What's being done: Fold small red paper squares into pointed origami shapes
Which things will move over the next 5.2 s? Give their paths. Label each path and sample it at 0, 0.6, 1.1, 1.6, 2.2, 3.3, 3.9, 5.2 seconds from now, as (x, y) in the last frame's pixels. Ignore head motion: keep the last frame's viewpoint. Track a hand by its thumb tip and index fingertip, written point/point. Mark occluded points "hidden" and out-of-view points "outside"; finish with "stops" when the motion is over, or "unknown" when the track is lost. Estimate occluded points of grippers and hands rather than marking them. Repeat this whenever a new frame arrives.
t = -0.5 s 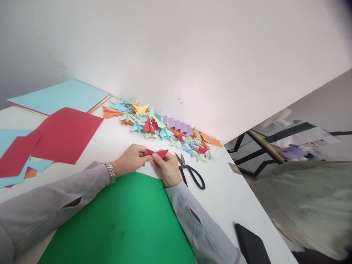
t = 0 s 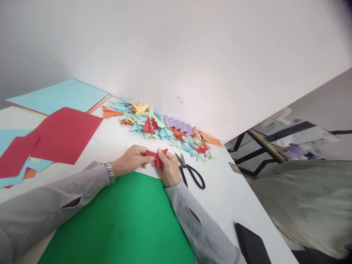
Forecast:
small red folded origami paper: (157, 156) (155, 153) (155, 154) (158, 155) (157, 153) (154, 148) stops
left hand: (155, 157)/(150, 162) (156, 158)/(152, 160) (154, 157)/(150, 162) (157, 152)/(145, 159) (153, 146)/(148, 153) (151, 149)/(149, 150) (153, 155)/(149, 150) (153, 154)/(150, 150)
right hand: (158, 149)/(156, 159) (156, 150)/(151, 155) (155, 151)/(149, 157) (156, 149)/(151, 162) (150, 154)/(151, 153) (159, 150)/(156, 145) (152, 153)/(154, 150) (151, 154)/(154, 154)

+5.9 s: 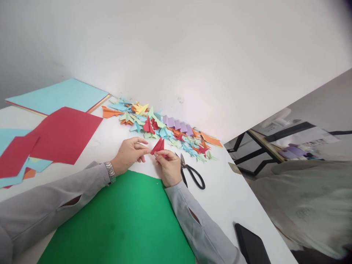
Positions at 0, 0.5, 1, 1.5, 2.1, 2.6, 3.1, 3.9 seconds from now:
small red folded origami paper: (158, 147) (160, 146) (154, 145) (157, 150) (158, 155) (160, 153) (160, 153) (153, 146)
left hand: (154, 150)/(148, 145) (146, 143)/(148, 139) (152, 147)/(150, 150) (154, 152)/(150, 143) (150, 158)/(152, 148) (154, 155)/(151, 144) stops
right hand: (154, 153)/(156, 153) (156, 152)/(158, 152) (159, 150)/(159, 145) (154, 151)/(155, 156) (150, 153)/(150, 166) (154, 150)/(151, 163) (154, 151)/(152, 162) (153, 151)/(151, 153)

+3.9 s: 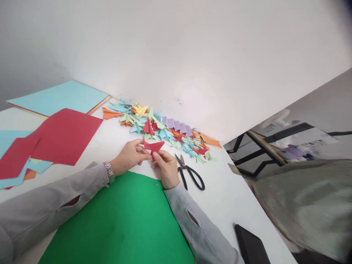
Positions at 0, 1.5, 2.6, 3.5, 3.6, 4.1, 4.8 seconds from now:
small red folded origami paper: (153, 147) (148, 146) (148, 148) (153, 143) (151, 144) (147, 142) (148, 151)
left hand: (156, 158)/(148, 149) (148, 142)/(143, 145) (149, 145)/(144, 140) (152, 147)/(148, 139) (153, 149)/(150, 140) (151, 149)/(149, 142) (152, 148)/(153, 147)
right hand: (153, 152)/(151, 154) (153, 152)/(151, 146) (149, 145)/(150, 151) (153, 148)/(152, 153) (151, 149)/(151, 153) (151, 150)/(149, 152) (152, 151)/(154, 146)

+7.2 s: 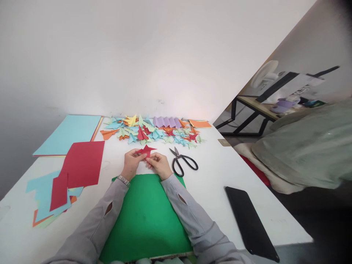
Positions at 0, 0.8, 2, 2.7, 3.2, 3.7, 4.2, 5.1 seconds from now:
black-handled scissors: (181, 160) (181, 160) (182, 164) (157, 177) stops
right hand: (145, 158)/(148, 159) (149, 158)/(153, 155) (180, 168)/(183, 156) (155, 172)/(153, 175) (153, 172)/(154, 180) (152, 172)/(154, 181) (152, 172)/(151, 176) (151, 172)/(151, 176)

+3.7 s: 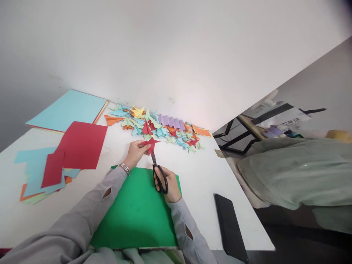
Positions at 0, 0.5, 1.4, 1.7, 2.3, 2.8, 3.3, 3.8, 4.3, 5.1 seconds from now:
right hand: (154, 166)/(153, 175) (154, 167)/(150, 170) (153, 166)/(151, 170) (153, 167)/(151, 168) (152, 168)/(151, 167) (152, 168)/(150, 166) (155, 166)/(148, 166) (154, 167)/(148, 168) (154, 166)/(148, 168) (153, 166)/(147, 171)

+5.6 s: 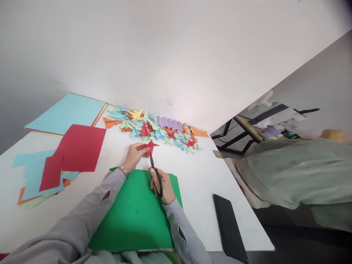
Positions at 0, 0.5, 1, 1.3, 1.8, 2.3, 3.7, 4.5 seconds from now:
small red folded origami paper: (150, 147) (150, 146) (149, 146) (149, 146) (149, 145) (148, 146) (155, 151) (152, 159)
black-handled scissors: (156, 175) (155, 174) (158, 178) (172, 171) (178, 165) (180, 163) (184, 164) (184, 164)
left hand: (152, 148)/(148, 148) (152, 148)/(148, 148) (150, 146)/(147, 146) (150, 146)/(148, 146) (150, 146)/(148, 146) (150, 148)/(149, 146) (153, 156)/(156, 157) (152, 159)/(156, 158)
right hand: (150, 168)/(148, 177) (150, 169)/(150, 178) (153, 172)/(150, 179) (170, 171)/(173, 168) (181, 169)/(179, 165) (179, 163)/(179, 161) (155, 153)/(157, 153) (155, 151)/(155, 155)

